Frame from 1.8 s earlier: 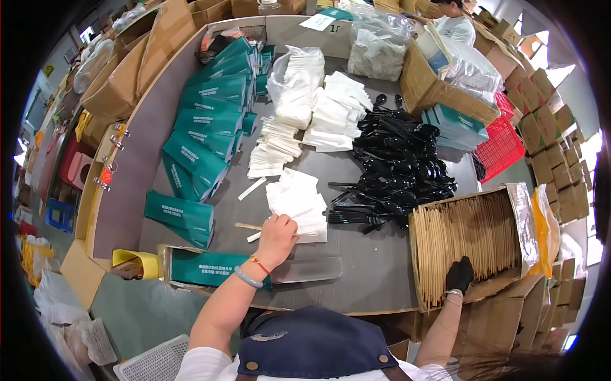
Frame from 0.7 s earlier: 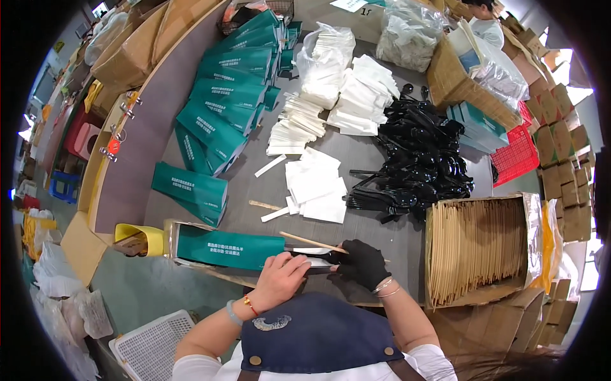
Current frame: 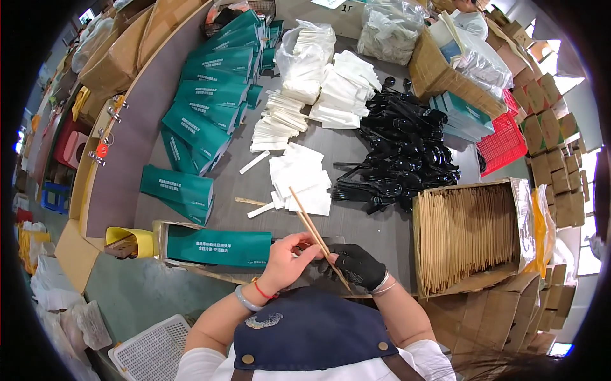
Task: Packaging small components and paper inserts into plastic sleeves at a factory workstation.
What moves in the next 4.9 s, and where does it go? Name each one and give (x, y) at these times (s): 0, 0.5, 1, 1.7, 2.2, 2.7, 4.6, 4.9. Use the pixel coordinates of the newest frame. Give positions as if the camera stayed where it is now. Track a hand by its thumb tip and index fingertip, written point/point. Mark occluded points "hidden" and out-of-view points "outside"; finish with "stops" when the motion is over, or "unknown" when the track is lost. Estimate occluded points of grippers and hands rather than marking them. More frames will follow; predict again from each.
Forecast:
teal printed sleeve: (219, 248) (219, 248) (219, 248) (219, 248) (219, 248) (217, 247) (175, 190) (175, 190)
wooden chopstick: (317, 235) (323, 259) (317, 251) (310, 241) hidden hidden hidden hidden
wooden chopstick: (316, 237) (340, 230) (388, 350) hidden hidden hidden hidden hidden
pair of wooden chopsticks: hidden hidden hidden hidden (454, 217) (313, 252) hidden hidden
right hand: (332, 256)/(319, 257) (345, 259)/(334, 259) (378, 364)/(383, 362) (436, 257)/(441, 252) (450, 250)/(452, 246) (351, 255)/(345, 246) (357, 243)/(365, 228) (456, 250)/(458, 251)

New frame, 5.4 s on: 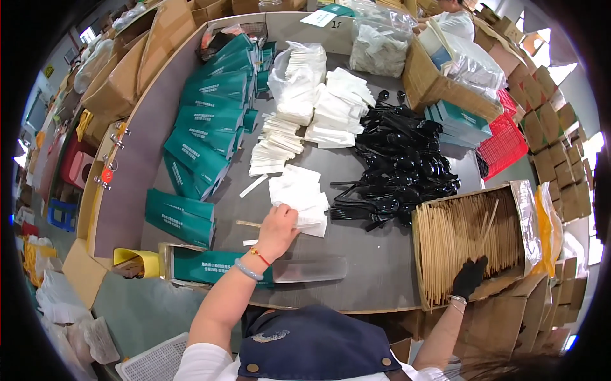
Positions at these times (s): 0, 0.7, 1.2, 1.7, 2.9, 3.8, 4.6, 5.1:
teal printed sleeve: (221, 268) (221, 268) (221, 268) (237, 268) (181, 197) stops
white folded napkin: (305, 218) (307, 269) (299, 273) hidden hidden hidden hidden hidden
white folded napkin: hidden hidden hidden hidden hidden hidden (306, 212) (306, 239)
pair of wooden chopsticks: (486, 233) (343, 203) (357, 237) (302, 275) hidden hidden hidden hidden
pair of wooden chopsticks: hidden hidden hidden hidden hidden hidden (455, 228) (347, 204)
black plastic spoon: hidden (357, 214) (316, 268) (302, 265) hidden hidden hidden hidden
left hand: (297, 231)/(298, 217) (297, 272)/(297, 260) (282, 291)/(285, 269) (286, 290)/(289, 260) (277, 273)/(250, 240) (261, 243)/(258, 238) (290, 218)/(288, 207) (296, 249)/(296, 239)
right hand: (469, 257)/(470, 254) (369, 214)/(368, 209) (344, 257)/(346, 250) (318, 280)/(310, 269) (326, 288)/(331, 262) (412, 249)/(417, 239) (452, 247)/(453, 246) (369, 212)/(370, 207)

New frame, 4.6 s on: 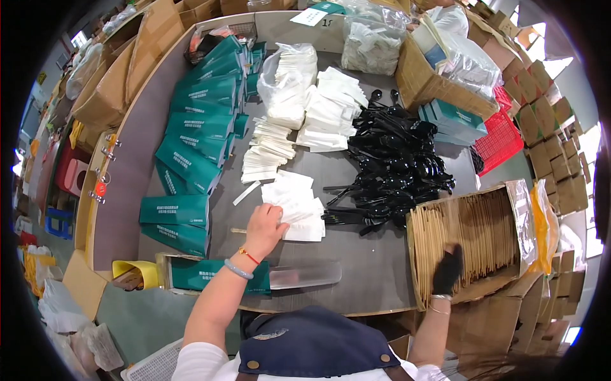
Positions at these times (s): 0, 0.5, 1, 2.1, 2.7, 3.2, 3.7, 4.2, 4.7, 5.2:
metal loading scoop: (305, 276) (305, 276) (305, 276) (321, 256) (297, 279) (304, 277) stops
teal printed sleeve: (218, 275) (218, 275) (218, 275) (204, 237) (170, 226) stops
white folded napkin: (299, 217) (300, 245) (299, 279) hidden hidden hidden hidden hidden hidden hidden
pair of wooden chopsticks: (449, 229) (340, 208) (294, 272) hidden hidden hidden hidden hidden hidden hidden
pair of wooden chopsticks: hidden hidden hidden hidden hidden hidden hidden (346, 206) (344, 207) (299, 260)
black plastic spoon: hidden hidden hidden hidden hidden hidden hidden hidden (327, 242) (280, 290)
left hand: (284, 224)/(281, 214) (290, 256)/(290, 246) (273, 293)/(266, 266) (241, 259)/(248, 246) (274, 278)/(248, 246) (245, 203)/(240, 204) (287, 226)/(280, 214) (290, 226)/(284, 220) (299, 273)/(299, 267) (293, 293)/(292, 274)
right hand: (446, 248)/(447, 246) (361, 216)/(363, 211) (319, 276)/(316, 266) (336, 277)/(346, 250) (299, 295)/(303, 268) (453, 254)/(459, 251) (454, 262)/(457, 261) (364, 216)/(365, 208) (366, 215)/(366, 210) (314, 267)/(322, 262)

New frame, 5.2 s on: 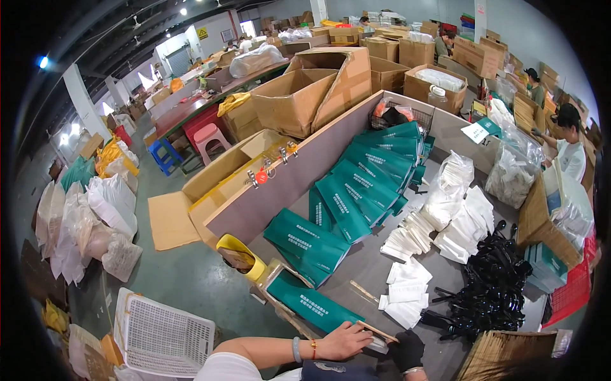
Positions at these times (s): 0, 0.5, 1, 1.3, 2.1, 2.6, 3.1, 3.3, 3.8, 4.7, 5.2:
metal loading scoop: (381, 345) (381, 345) (381, 345) (381, 345) (419, 334) (398, 342) (390, 348) (380, 340) stops
teal printed sleeve: (313, 305) (313, 305) (313, 305) (327, 310) (320, 250) (316, 235) stops
pair of wooden chopsticks: (379, 331) (452, 334) (383, 341) (385, 346) hidden hidden hidden hidden hidden hidden hidden
pair of wooden chopsticks: hidden hidden hidden hidden hidden hidden hidden hidden hidden (450, 328) (434, 305)
left hand: (358, 353)/(371, 338) (353, 348)/(368, 333) (350, 342)/(366, 321) (360, 348)/(382, 328) (357, 294)/(362, 287) (361, 335)/(356, 303) (354, 333)/(350, 301) (358, 331)/(357, 300) (373, 269)/(371, 269) (385, 315)/(394, 306) (386, 317)/(394, 312)
right hand: (387, 343)/(395, 342) (428, 345)/(427, 342) (402, 359)/(406, 349) (390, 352)/(393, 346) (411, 354)/(434, 338) (398, 362)/(416, 342) (387, 363)/(405, 345) (359, 349)/(376, 328) outside (442, 346)/(442, 344) (448, 322)/(451, 315)

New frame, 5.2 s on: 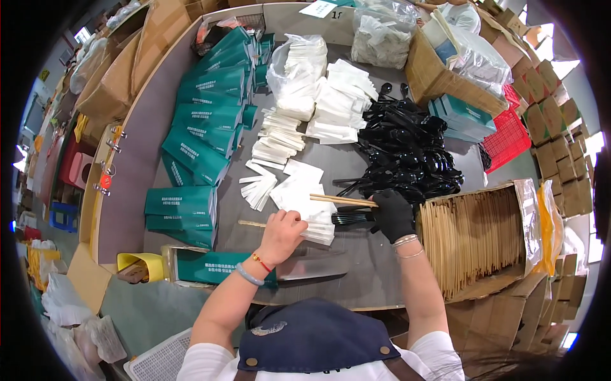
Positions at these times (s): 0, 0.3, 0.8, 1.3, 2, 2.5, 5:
metal loading scoop: (311, 266) (311, 266) (311, 266) (311, 266) (328, 259) (324, 256) (306, 267)
teal printed sleeve: (223, 268) (223, 268) (223, 268) (223, 268) (246, 266) (175, 227) (175, 227)
white folded napkin: (316, 232) (318, 231) (320, 253) (304, 270) hidden hidden hidden
pair of wooden chopsticks: (345, 200) (341, 203) (341, 217) (307, 259) hidden hidden hidden
left hand: (300, 238)/(303, 229) (305, 235)/(305, 233) (303, 257)/(303, 249) (280, 292)/(282, 268) (292, 276)/(304, 251) (253, 253)/(241, 229) (296, 229)/(291, 221)
right hand: (372, 211)/(370, 202) (373, 215)/(371, 206) (365, 227)/(365, 220) (331, 268)/(328, 252) (310, 273)/(317, 256) (342, 271)/(351, 246) (375, 229)/(375, 225)

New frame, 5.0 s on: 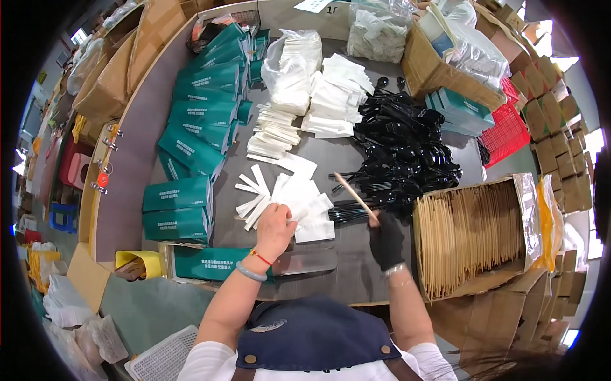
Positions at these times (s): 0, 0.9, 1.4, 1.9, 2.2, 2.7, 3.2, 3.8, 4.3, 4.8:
metal loading scoop: (305, 261) (305, 261) (305, 261) (319, 242) (317, 255) (301, 261) (314, 262) stops
teal printed sleeve: (220, 264) (220, 264) (242, 262) (197, 228) (175, 213) stops
white folded napkin: (309, 210) (295, 262) hidden hidden hidden hidden hidden hidden hidden hidden
white folded napkin: hidden hidden hidden hidden (314, 215) (314, 215) (314, 215) (325, 242) (310, 262) (310, 262)
pair of wooden chopsticks: (357, 198) (309, 261) (310, 266) hidden hidden hidden hidden hidden hidden hidden
pair of wooden chopsticks: hidden hidden hidden hidden hidden hidden hidden (442, 211) (346, 203) (342, 211)
black plastic spoon: (355, 215) (355, 215) (304, 255) hidden hidden hidden hidden hidden hidden hidden
left hand: (294, 223)/(289, 215) (275, 283)/(276, 257) (291, 275)/(294, 247) (242, 244)/(253, 234) (275, 264)/(252, 234) (268, 240)/(256, 222) (269, 227)/(267, 224) (303, 250)/(298, 244) (293, 284)/(299, 270) (289, 288)/(296, 271)
right hand: (373, 223)/(374, 219) (338, 264)/(332, 252) (310, 268)/(313, 260) (338, 263)/(348, 237) (336, 272)/(343, 245) (305, 270)/(307, 245) (458, 254)/(464, 250) (432, 230)/(431, 226) (357, 207)/(360, 204) (360, 210)/(357, 206)

